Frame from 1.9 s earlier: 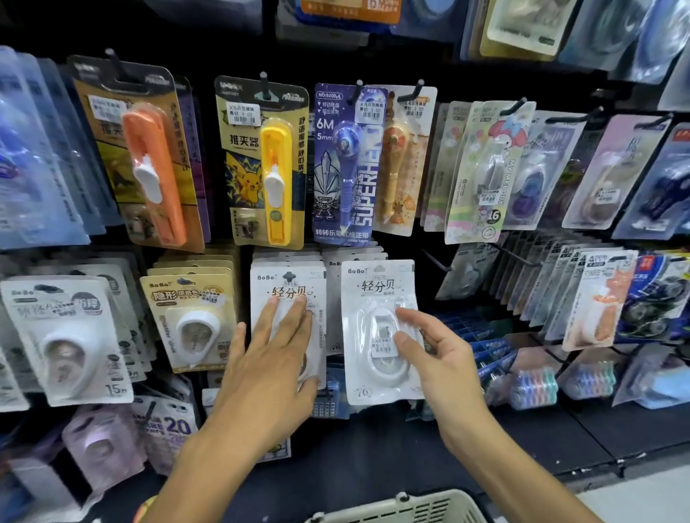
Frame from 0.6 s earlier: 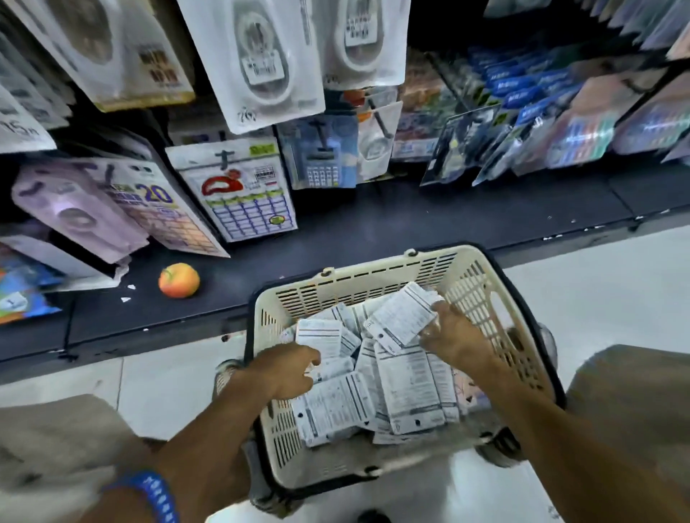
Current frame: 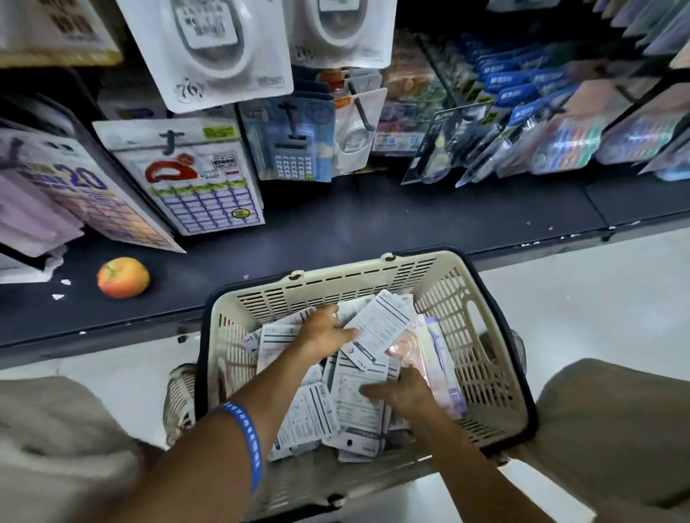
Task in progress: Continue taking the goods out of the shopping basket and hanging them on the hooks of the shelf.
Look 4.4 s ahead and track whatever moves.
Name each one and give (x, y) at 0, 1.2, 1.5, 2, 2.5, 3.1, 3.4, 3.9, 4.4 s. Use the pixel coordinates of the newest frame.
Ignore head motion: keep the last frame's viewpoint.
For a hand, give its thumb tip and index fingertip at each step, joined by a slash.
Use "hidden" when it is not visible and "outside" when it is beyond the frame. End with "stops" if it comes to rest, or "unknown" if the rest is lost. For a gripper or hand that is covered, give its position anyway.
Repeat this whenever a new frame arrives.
small white correction tape pack: hidden hidden hidden hidden (633, 192) outside outside hidden hidden
small white correction tape pack: (376, 329) (338, 381) (365, 338) (408, 239) (536, 245) outside outside outside hidden
small white correction tape pack: hidden hidden (350, 400) (371, 329) (386, 276) (436, 95) (487, 93) (474, 234) outside
left hand: (359, 332)/(336, 311) (341, 379)/(330, 355) (363, 353)/(334, 316) (409, 270)/(393, 193) (464, 169)/(616, 138) outside outside (504, 83)/outside outside
right hand: (361, 395)/(368, 378) (337, 384)/(339, 360) (365, 341)/(362, 325) (516, 140)/(399, 164) (595, 52)/(445, 128) outside outside outside unknown

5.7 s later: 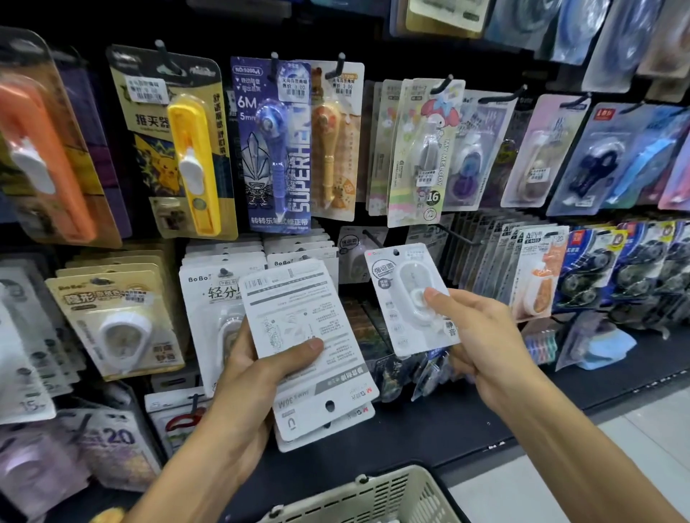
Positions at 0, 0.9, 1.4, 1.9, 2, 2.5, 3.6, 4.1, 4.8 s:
small white correction tape pack: (412, 299) (368, 252) hidden hidden hidden hidden hidden hidden hidden
small white correction tape pack: (308, 347) (353, 334) (398, 299) hidden hidden hidden hidden hidden hidden
small white correction tape pack: (326, 429) (289, 339) (300, 311) (379, 307) (395, 301) (380, 273) stops
pink correction tape pack: hidden hidden hidden hidden hidden hidden outside outside (368, 477)
left hand: (322, 354)/(298, 305) (267, 311)/(319, 304) (296, 323)/(304, 298) (307, 342)/(299, 308) (296, 344)/(285, 303) (302, 355)/(301, 319) outside outside outside
right hand: (425, 292)/(416, 298) (365, 326)/(352, 316) (413, 301)/(432, 289) (381, 324)/(383, 295) (399, 318)/(402, 287) (398, 342)/(414, 308) outside outside (386, 446)/(381, 407)

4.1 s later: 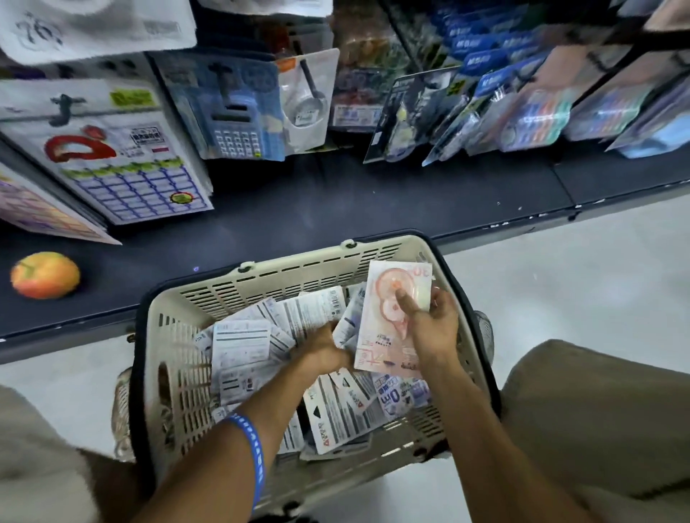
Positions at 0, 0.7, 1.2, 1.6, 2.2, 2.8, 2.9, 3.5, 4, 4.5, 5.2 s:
pink correction tape pack: (394, 318) (403, 222) hidden hidden hidden hidden hidden hidden hidden hidden hidden
purple correction tape pack: hidden (309, 373) (300, 190) hidden hidden hidden hidden hidden outside hidden hidden
light blue correction tape pack: hidden hidden outside outside outside outside outside outside outside (447, 41) outside
purple correction tape pack: hidden hidden hidden hidden hidden hidden outside (383, 113) (370, 116) (371, 231) (324, 31)
left hand: (362, 361)/(348, 331) (278, 357)/(276, 328) (286, 167)/(287, 110) (338, 35)/outside outside outside outside (379, 27)/outside outside unknown
right hand: (398, 291)/(412, 288) (405, 195)/(403, 139) outside outside outside unknown

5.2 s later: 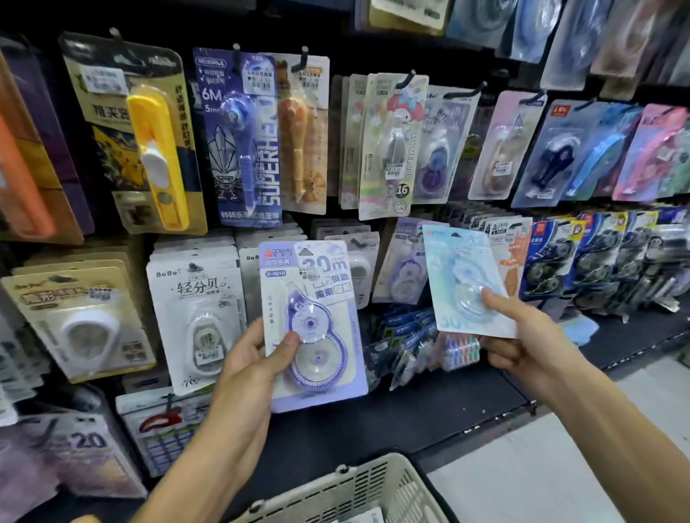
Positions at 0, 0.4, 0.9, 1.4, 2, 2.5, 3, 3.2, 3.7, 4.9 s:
light blue correction tape pack: (468, 281) (467, 283) (436, 276) (409, 269) (409, 269) hidden hidden hidden hidden hidden
purple correction tape pack: (313, 326) (313, 328) (326, 328) (460, 280) (458, 283) (423, 258) stops
purple correction tape pack: outside outside outside outside outside outside outside outside outside (338, 441)
left hand: (299, 338)/(302, 309) (302, 338)/(304, 310) (319, 342)/(319, 314) (285, 345)/(273, 301) (283, 351)/(266, 294) (285, 375)/(279, 332) outside outside outside (320, 416)/(314, 393)
right hand: (476, 294)/(474, 300) (478, 292)/(479, 300) (374, 357)/(374, 342) (468, 299)/(468, 304) (494, 294)/(506, 313) (416, 383)/(418, 372) outside outside outside (392, 385)/(390, 386)

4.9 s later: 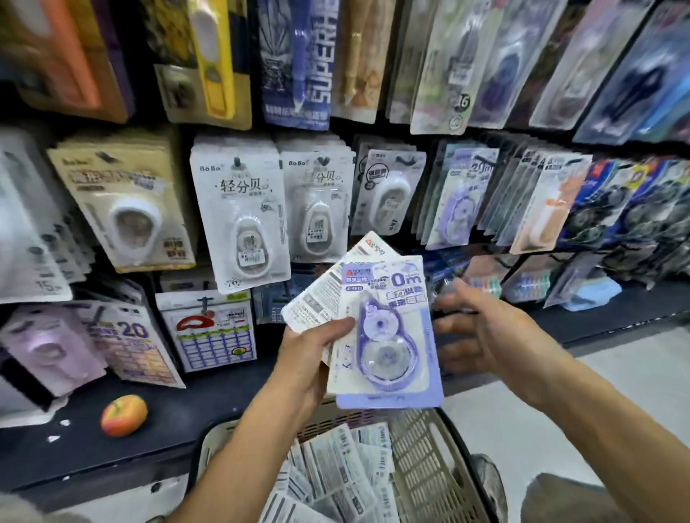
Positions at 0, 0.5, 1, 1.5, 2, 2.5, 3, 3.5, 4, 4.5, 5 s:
purple correction tape pack: (386, 332) (467, 257) (506, 203) (516, 134) (516, 134) (516, 134) (516, 134) hidden hidden hidden hidden
green correction tape pack: hidden (395, 276) (400, 199) (433, 198) (517, 198) (522, 198) (495, 178) (495, 178) (495, 178) (495, 178) hidden
pink correction tape pack: (329, 291) (334, 279) (319, 195) (434, 141) (364, 180) (376, 178) (369, 171) (495, 180) (528, 206) (480, 194) (448, 230)
left hand: (351, 326)/(346, 306) (394, 305)/(378, 267) (376, 239)/(359, 196) (397, 207)/(387, 198) (357, 227)/(342, 185) (361, 231)/(362, 178) (353, 223)/(348, 160) (378, 271)/(393, 211) (337, 250)/(321, 185) (343, 269)/(347, 218) (250, 515)/(267, 490)
right hand: (430, 300)/(423, 305) (470, 280)/(461, 264) (512, 220)/(521, 224) (374, 310)/(413, 200) (518, 240)/(509, 230) (541, 232)/(537, 233) (491, 229)/(504, 229) (478, 216)/(483, 210) (532, 231)/(537, 228) (476, 224)/(493, 242) (349, 453)/(355, 446)

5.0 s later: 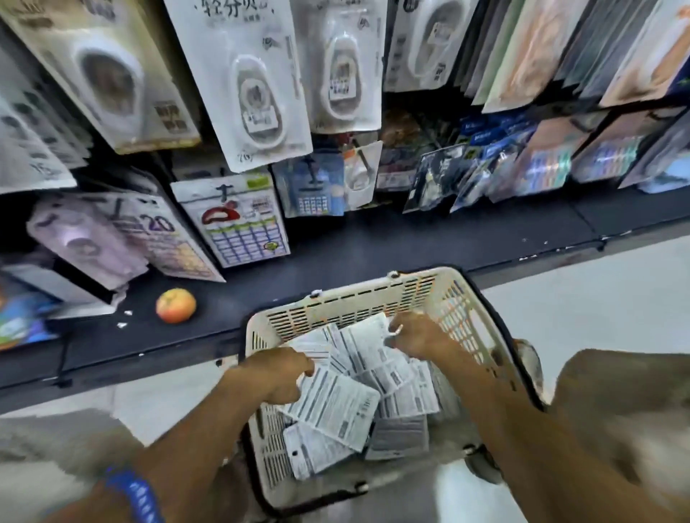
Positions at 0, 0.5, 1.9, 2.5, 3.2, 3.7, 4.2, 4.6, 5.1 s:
bunch of white correction tape packs: hidden hidden (323, 402) (332, 420) (322, 392) (345, 347) (378, 133) (337, 68) (354, 80)
small white correction tape pack: hidden hidden hidden hidden (384, 411) (414, 292) outside outside (467, 3)
left hand: (299, 387)/(313, 368) (306, 382)/(307, 369) (334, 410)/(310, 367) (327, 427)/(325, 387) (316, 391)/(308, 372) (340, 342)/(332, 327) (369, 129)/(348, 107) (316, 75)/(301, 55) (337, 68)/(319, 61)
right hand: (388, 339)/(393, 334) (344, 419)/(336, 405) (334, 392)/(329, 374) (360, 389)/(350, 375) (380, 409)/(380, 391) (418, 309)/(416, 283) (562, 0)/outside (484, 18)/outside (450, 60)/(463, 3)

